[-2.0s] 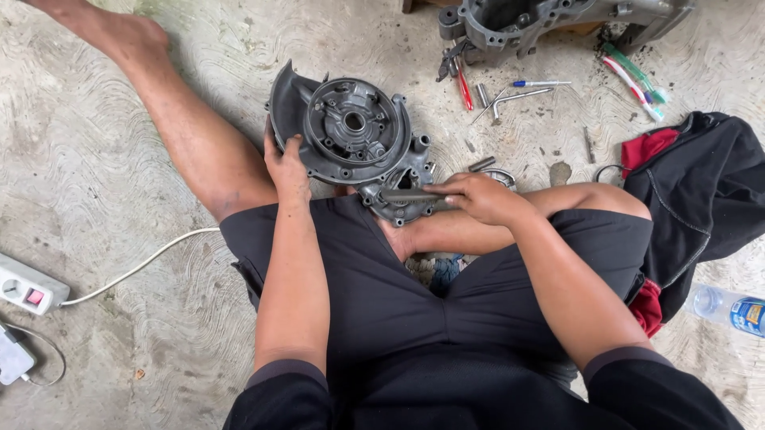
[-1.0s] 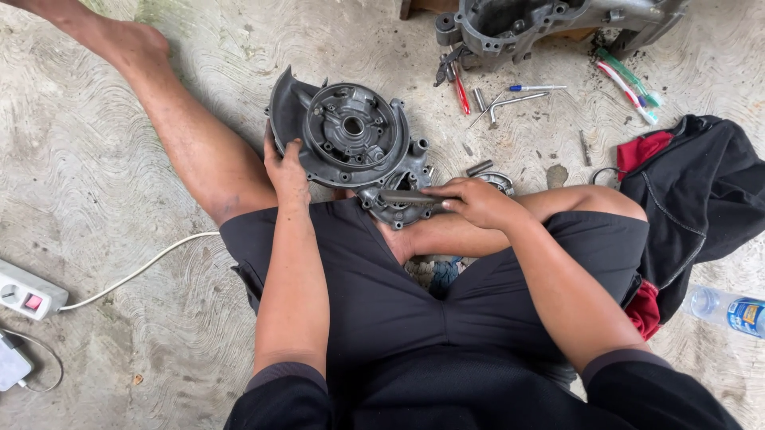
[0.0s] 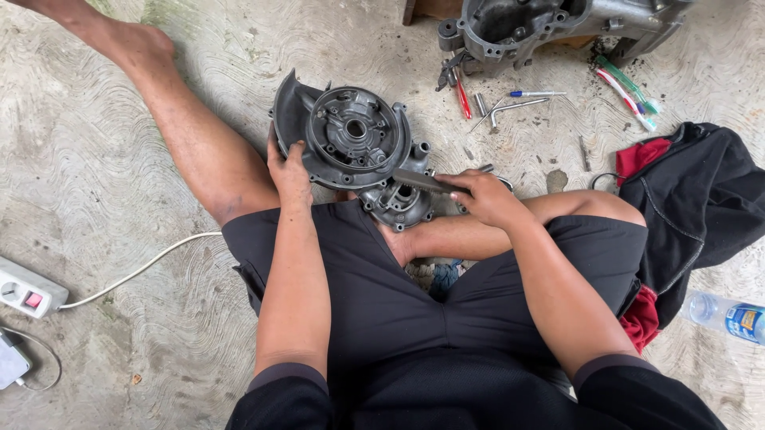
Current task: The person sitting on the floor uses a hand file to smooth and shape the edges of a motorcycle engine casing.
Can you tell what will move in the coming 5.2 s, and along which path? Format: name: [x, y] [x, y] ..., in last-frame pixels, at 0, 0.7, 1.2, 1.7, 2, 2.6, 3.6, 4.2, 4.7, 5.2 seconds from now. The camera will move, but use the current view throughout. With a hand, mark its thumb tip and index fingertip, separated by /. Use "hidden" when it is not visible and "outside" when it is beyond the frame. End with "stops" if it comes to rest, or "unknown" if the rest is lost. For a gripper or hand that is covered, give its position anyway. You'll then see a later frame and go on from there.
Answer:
flat metal hand file: [447, 189] [439, 198] [436, 204] [439, 194] stops
right hand: [454, 198]/[437, 180] [448, 209]/[436, 191] [446, 212]/[432, 197] [446, 205]/[435, 187] [445, 209]/[433, 193] [448, 204]/[436, 186] [446, 205]/[435, 187] stops

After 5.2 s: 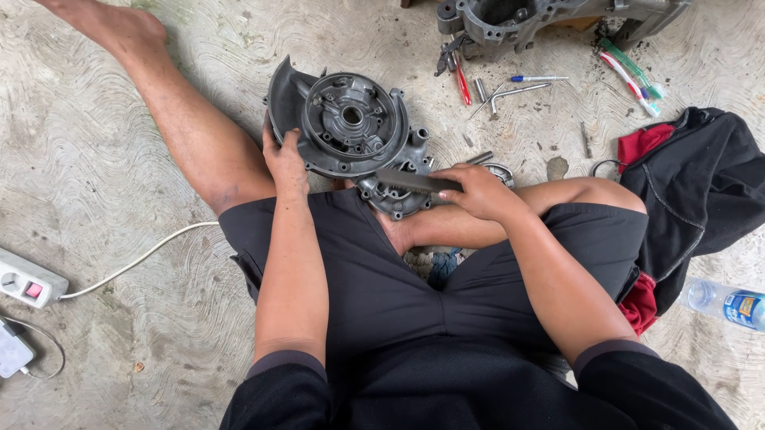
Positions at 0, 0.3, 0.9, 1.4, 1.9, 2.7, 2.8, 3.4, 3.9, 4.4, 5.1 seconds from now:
flat metal hand file: [435, 184] [436, 187] [441, 183] [442, 182] [444, 174] [442, 184] [447, 173] [448, 172] [447, 175] [446, 182] [447, 188]
right hand: [441, 195]/[431, 179] [443, 197]/[432, 181] [449, 195]/[437, 178] [450, 194]/[439, 176] [450, 189]/[441, 170] [449, 194]/[437, 177] [454, 186]/[445, 166] [453, 187]/[443, 168] [454, 188]/[445, 169] [453, 190]/[441, 175] [457, 195]/[443, 182]

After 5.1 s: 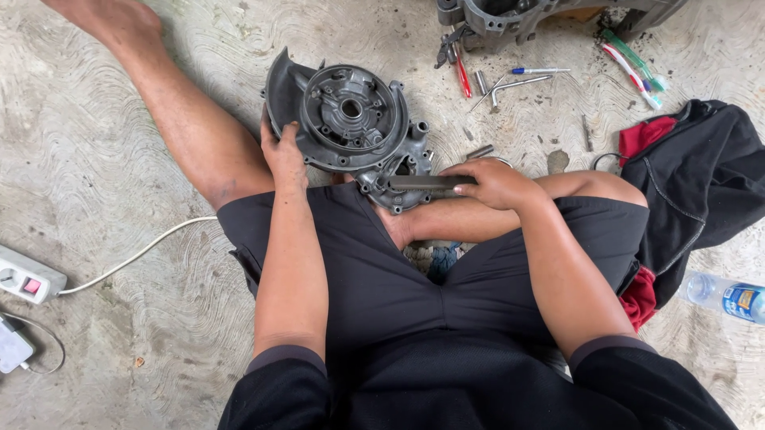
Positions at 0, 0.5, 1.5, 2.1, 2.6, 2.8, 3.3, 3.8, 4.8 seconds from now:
flat metal hand file: [447, 183] [447, 183] [441, 172] [450, 172] [454, 175] [454, 174] [446, 176] [450, 166] [447, 174]
left hand: [291, 120]/[263, 102] [291, 120]/[263, 102] [292, 123]/[275, 109] stops

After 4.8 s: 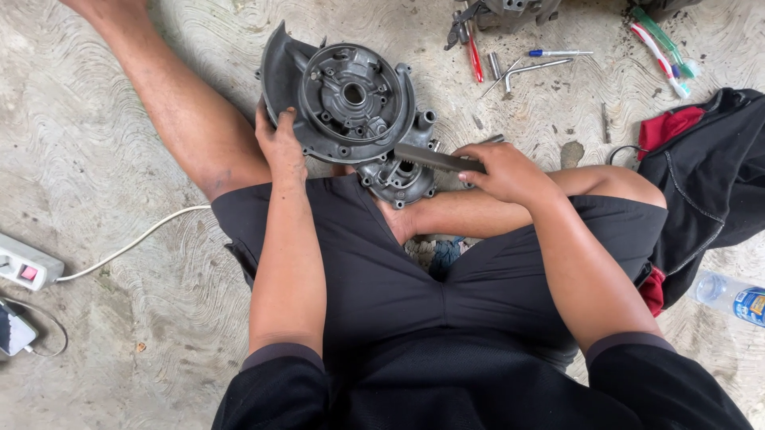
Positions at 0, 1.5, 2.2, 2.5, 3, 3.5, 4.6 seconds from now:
right hand: [461, 179]/[457, 159] [464, 164]/[463, 147] [463, 169]/[459, 153] stops

